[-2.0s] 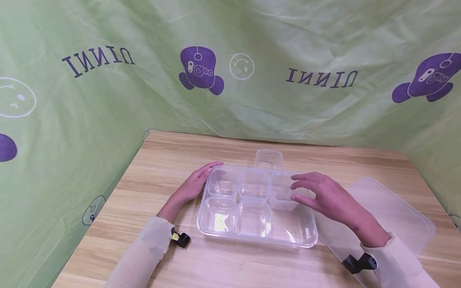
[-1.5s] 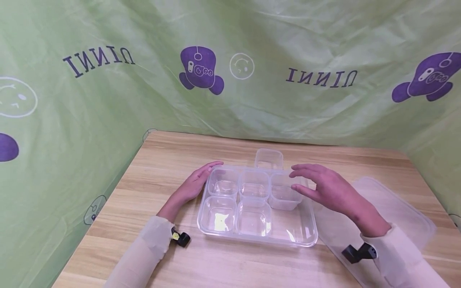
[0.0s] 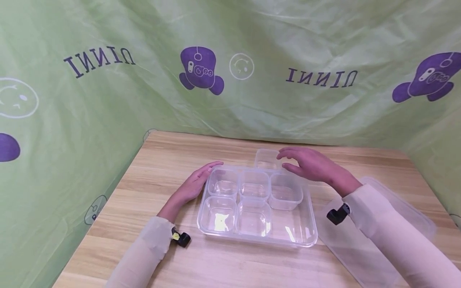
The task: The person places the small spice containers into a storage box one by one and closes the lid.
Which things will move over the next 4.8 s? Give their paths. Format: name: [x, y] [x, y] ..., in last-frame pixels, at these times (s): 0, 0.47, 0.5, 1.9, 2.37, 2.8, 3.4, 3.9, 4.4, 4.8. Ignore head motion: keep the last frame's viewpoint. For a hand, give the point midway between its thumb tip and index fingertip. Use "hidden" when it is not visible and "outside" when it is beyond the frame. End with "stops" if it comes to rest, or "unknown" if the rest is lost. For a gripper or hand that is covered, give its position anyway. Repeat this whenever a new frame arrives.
small clear plastic container: [268, 162] [268, 162] [268, 162] [269, 162] [268, 161] [269, 160] [268, 159] [269, 157] [274, 152] [283, 147]
right hand: [282, 163] [281, 164] [281, 164] [283, 165] [282, 168] [281, 167] [281, 167] [281, 165] [285, 158] [294, 153]

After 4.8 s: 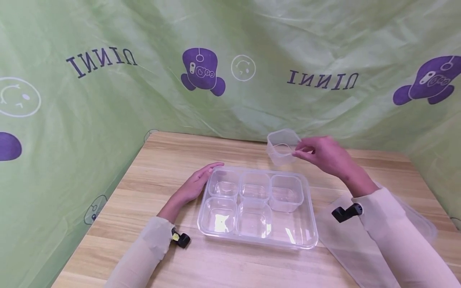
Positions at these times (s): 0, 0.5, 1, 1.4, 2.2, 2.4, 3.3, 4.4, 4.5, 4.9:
small clear plastic container: [284, 148] [286, 150] [288, 164] [290, 175] [293, 202] [294, 209] [298, 215] [303, 216] [302, 217] [300, 219]
right hand: [295, 154] [301, 160] [305, 176] [310, 186] [316, 209] [317, 213] [321, 218] [312, 202] [311, 203] [308, 206]

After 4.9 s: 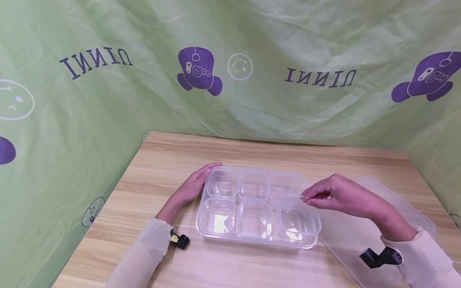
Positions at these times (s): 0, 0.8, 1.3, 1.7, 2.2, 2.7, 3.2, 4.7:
right hand: [307, 205] [300, 210] [300, 212] [303, 216] [302, 215] [304, 204] [323, 189] [379, 184]

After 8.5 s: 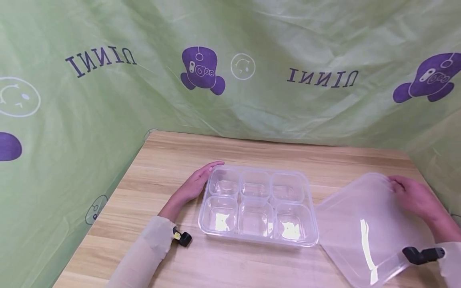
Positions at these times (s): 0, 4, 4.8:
translucent storage box lid: [374, 227] [324, 165] [285, 162]
left hand: [218, 166] [222, 161] [228, 149]
right hand: [395, 182] [375, 156] [338, 147]

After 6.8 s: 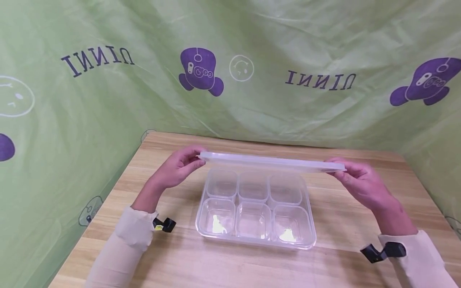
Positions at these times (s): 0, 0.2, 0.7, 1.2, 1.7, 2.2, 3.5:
translucent storage box lid: [267, 166] [266, 175] [262, 196] [260, 205] stops
left hand: [206, 160] [205, 168] [205, 188] [204, 201] [202, 199] [210, 191] [215, 203]
right hand: [330, 170] [330, 183] [329, 216] [316, 220] [310, 217] [307, 201] [306, 208]

